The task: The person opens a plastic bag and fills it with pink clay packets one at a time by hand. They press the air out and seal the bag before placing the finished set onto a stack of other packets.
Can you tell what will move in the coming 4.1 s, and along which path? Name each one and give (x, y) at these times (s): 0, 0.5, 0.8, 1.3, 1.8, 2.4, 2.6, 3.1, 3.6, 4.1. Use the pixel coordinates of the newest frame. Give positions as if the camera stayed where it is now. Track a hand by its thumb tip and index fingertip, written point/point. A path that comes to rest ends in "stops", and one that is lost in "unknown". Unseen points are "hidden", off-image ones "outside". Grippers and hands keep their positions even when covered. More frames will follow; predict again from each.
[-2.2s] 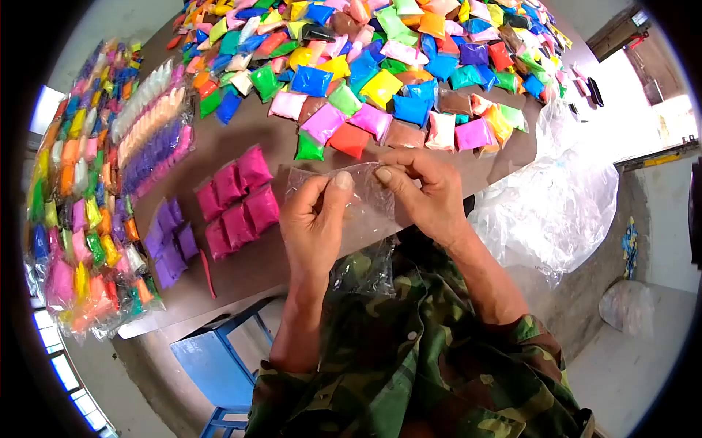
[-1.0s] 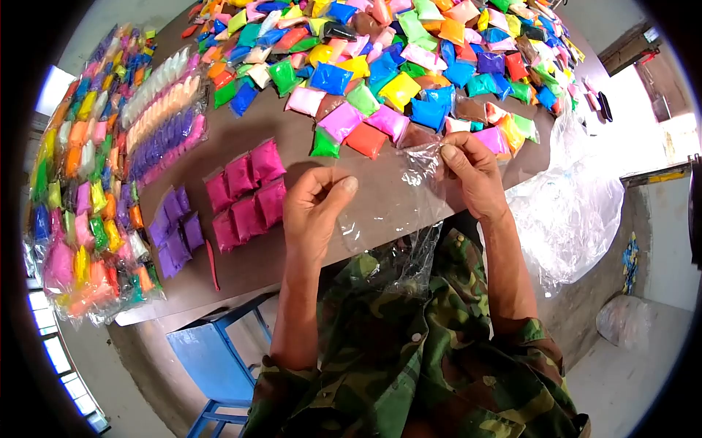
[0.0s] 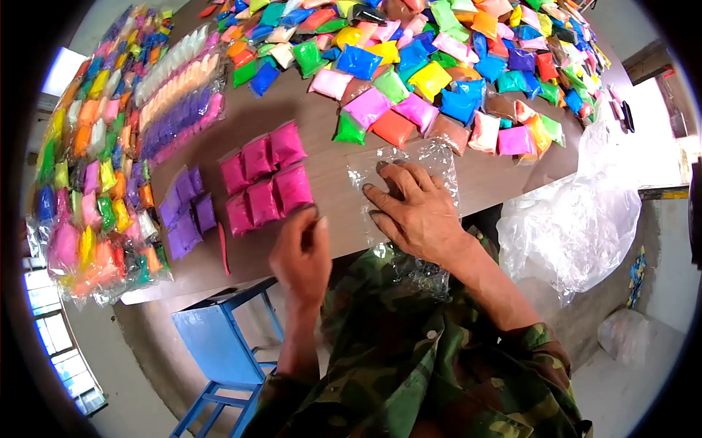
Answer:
clear plastic bag: (408, 217) (411, 222) (415, 224) (422, 230) (425, 229) stops
thin pink plastic tool: (224, 247) (222, 244) (227, 246) (274, 250) (357, 219) (356, 212) (353, 203) (350, 197) (355, 201) (347, 197)
left hand: (320, 223)/(308, 210) (226, 244)/(217, 244) (226, 248)/(222, 250) (270, 251)/(265, 239) (352, 222)/(358, 212) (355, 214)/(360, 208) (349, 205)/(355, 199) (346, 199)/(351, 193) (354, 205)/(358, 196) (349, 199)/(350, 194)
right hand: (382, 218)/(372, 190) (374, 212)/(364, 183) (378, 218)/(371, 187) (383, 239)/(375, 210) stops

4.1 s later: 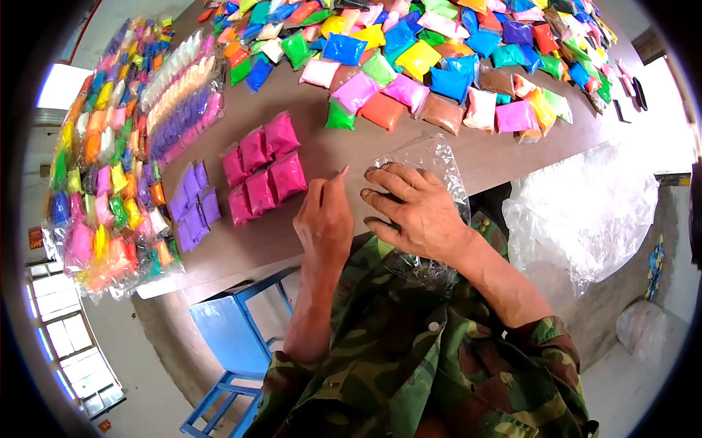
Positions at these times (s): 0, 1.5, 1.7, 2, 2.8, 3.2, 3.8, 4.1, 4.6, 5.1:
clear plastic bag: (422, 212) (410, 213) (415, 212) (416, 210) (428, 191) (411, 172) (384, 139) (379, 139) (378, 141) (362, 130)
thin pink plastic tool: (336, 182) (249, 270) (256, 264) (234, 264) (219, 253) stops
left hand: (340, 185)/(340, 179) (250, 273)/(246, 271) (250, 265)/(246, 264) (228, 264)/(227, 263) (223, 255)/(216, 249) (341, 233)/(324, 212) (371, 223)/(372, 202) (380, 215)/(371, 192) (393, 214)/(373, 183) (307, 177)/(285, 158)
right hand: (376, 224)/(368, 195) (437, 155)/(433, 141) (447, 155)/(449, 131) (441, 161)/(455, 125) (486, 102)/(470, 98) (474, 76)/(459, 72) (444, 49)/(435, 49) (423, 99)/(455, 63) (422, 165)/(421, 109) (415, 162)/(413, 105)

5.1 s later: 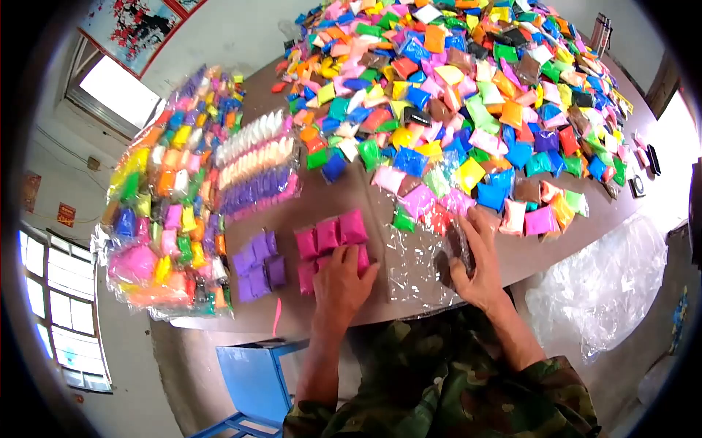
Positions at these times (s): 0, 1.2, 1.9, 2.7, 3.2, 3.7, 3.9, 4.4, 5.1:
clear plastic bag: (422, 235) (426, 236) (439, 240) (428, 232) (430, 233) (424, 237) stops
pink clay packet: (356, 258) (445, 275) (452, 280) (458, 278) (466, 278) (456, 280) stops
pink clay packet: (327, 266) (327, 266) (327, 266) (327, 266) (327, 266) (327, 266) (331, 268) (388, 259) (453, 268)
left hand: (374, 266)/(356, 248) (442, 283)/(437, 267) (442, 289)/(441, 273) (445, 287)/(452, 276) (450, 287)/(455, 276) (408, 287)/(400, 271) (340, 266)/(325, 259) (377, 266)/(372, 248) (443, 273)/(442, 258)
right hand: (460, 262)/(462, 219) (461, 249)/(461, 242) (487, 260)/(482, 239) (463, 247)/(463, 231) (471, 244)/(468, 228) (466, 245)/(466, 233) stops

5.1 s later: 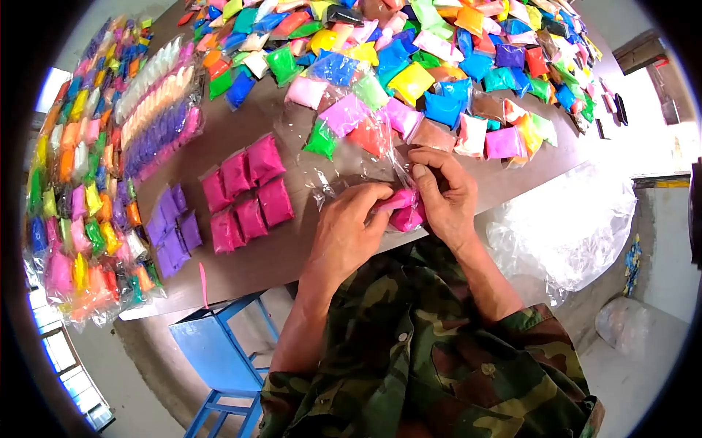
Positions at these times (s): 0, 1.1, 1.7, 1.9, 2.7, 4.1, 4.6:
pink clay packet: (250, 219) (250, 219) (250, 219) (247, 215) (272, 246) (391, 198) (395, 189)
left hand: (387, 207)/(384, 188) (388, 210)/(392, 191) (277, 212)/(265, 196) (259, 216)/(245, 204) (273, 241)/(259, 229) (380, 208)/(377, 189) (383, 203)/(386, 182)
right hand: (417, 168)/(415, 158) (416, 166)/(414, 156) (414, 167)/(413, 157) (414, 168)/(412, 157) (414, 169)/(412, 159) (404, 181)/(396, 171) (408, 170)/(404, 159)

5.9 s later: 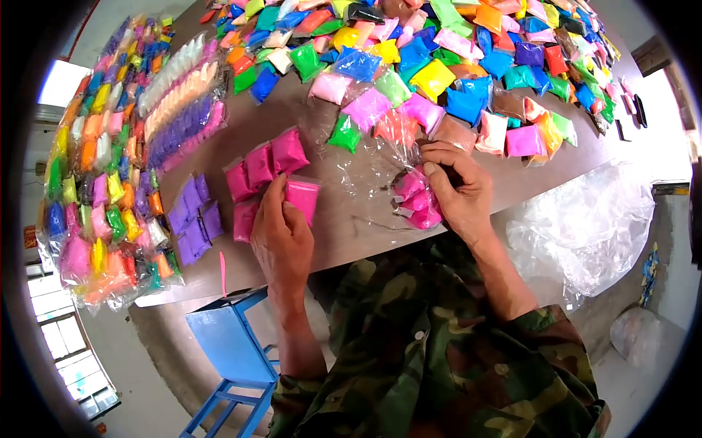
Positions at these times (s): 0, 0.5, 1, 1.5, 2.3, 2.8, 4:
pink clay packet: (301, 199) (326, 215) (324, 213) (319, 223) (401, 170) (402, 167) (397, 176)
left hand: (287, 205)/(280, 177) (306, 214)/(311, 183) (307, 217)/(300, 185) (311, 225)/(304, 216) (382, 182)/(380, 167) (381, 182)/(387, 171) (374, 187)/(382, 170)
right hand: (427, 167)/(425, 156) (428, 167)/(425, 156) (428, 165)/(424, 157) (428, 166)/(424, 157) (430, 163)/(424, 149) (425, 165)/(423, 149) (411, 172)/(409, 150)

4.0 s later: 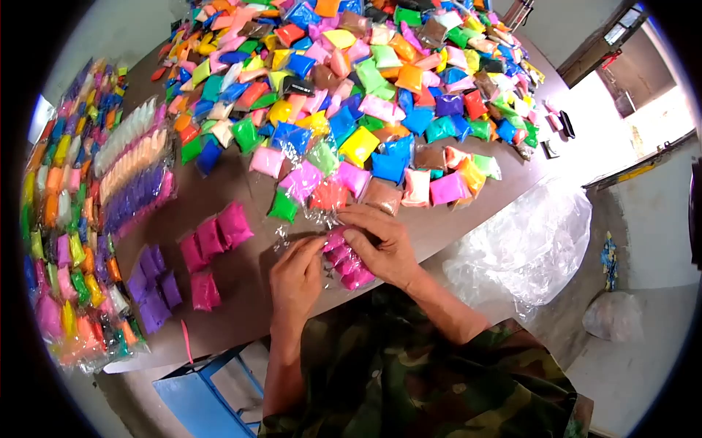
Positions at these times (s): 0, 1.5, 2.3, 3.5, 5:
pink clay packet: (204, 290) (204, 290) (204, 290) (204, 290) (322, 229)
left hand: (314, 252)/(320, 236) (310, 248)/(313, 235) (313, 247)/(313, 235) (280, 267)/(271, 259) (307, 241)/(310, 221)

